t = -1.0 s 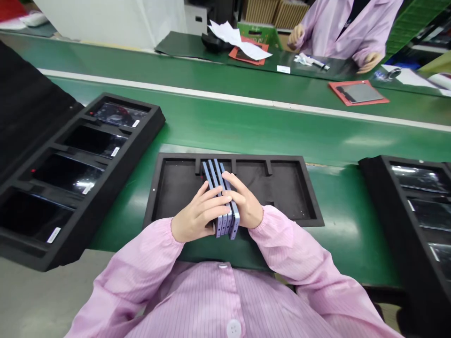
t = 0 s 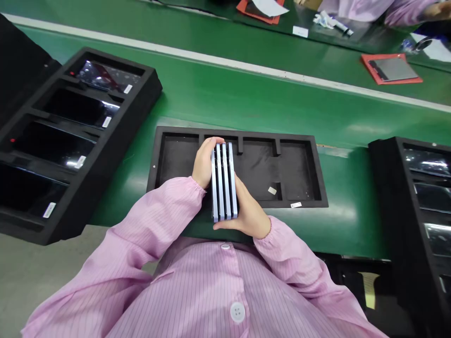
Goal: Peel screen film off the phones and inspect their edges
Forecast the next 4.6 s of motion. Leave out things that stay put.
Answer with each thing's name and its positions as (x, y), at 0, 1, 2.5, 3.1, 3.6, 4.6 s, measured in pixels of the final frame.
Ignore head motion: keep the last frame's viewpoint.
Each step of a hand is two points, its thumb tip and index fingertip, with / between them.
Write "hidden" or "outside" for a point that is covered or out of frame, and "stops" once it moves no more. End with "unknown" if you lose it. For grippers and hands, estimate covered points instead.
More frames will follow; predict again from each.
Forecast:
stack of four light blue phones: (224, 182) (227, 164) (228, 165) (230, 165) stops
left hand: (215, 135)/(223, 142) (222, 124)/(229, 122) (223, 132)/(229, 131) (229, 142)/(234, 131) (232, 151)/(234, 135) (227, 149)/(232, 134)
right hand: (214, 235)/(228, 169) (238, 135)/(237, 117) (232, 137)/(234, 128) (243, 137)/(237, 128) (223, 187)/(240, 137) (240, 133)/(236, 134)

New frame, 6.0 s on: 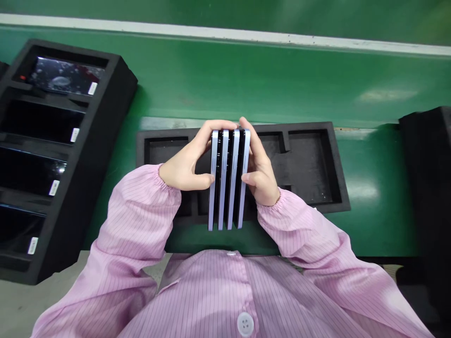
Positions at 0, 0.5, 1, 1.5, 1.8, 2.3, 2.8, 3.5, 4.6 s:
stack of four light blue phones: (228, 179) (230, 184) (231, 184) (231, 184) (231, 184) (233, 187) (233, 188) (233, 188) (237, 188)
left hand: (220, 187)/(240, 131) (225, 184)/(239, 131) (229, 181)/(239, 133) (234, 168)/(239, 133) (235, 168)/(240, 133) (233, 179)/(241, 134) (226, 176)/(244, 135) (225, 182)/(243, 134) (214, 155)/(235, 122)
right hand: (238, 170)/(237, 119) (230, 177)/(238, 122) (235, 167)/(239, 127) (233, 162)/(239, 130) (234, 162)/(240, 132) (235, 173)/(240, 132) (248, 164)/(240, 131) (244, 173)/(238, 128) (222, 195)/(245, 116)

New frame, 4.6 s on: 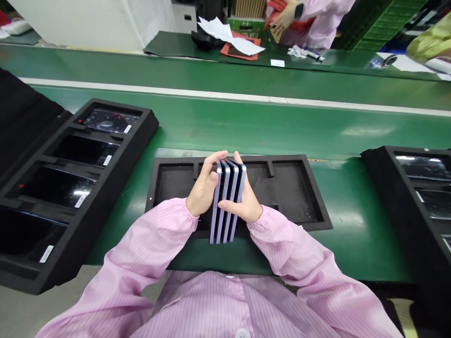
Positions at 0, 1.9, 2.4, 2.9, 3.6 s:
stack of four light blue phones: (228, 201) hidden (234, 207) (233, 184) (231, 181)

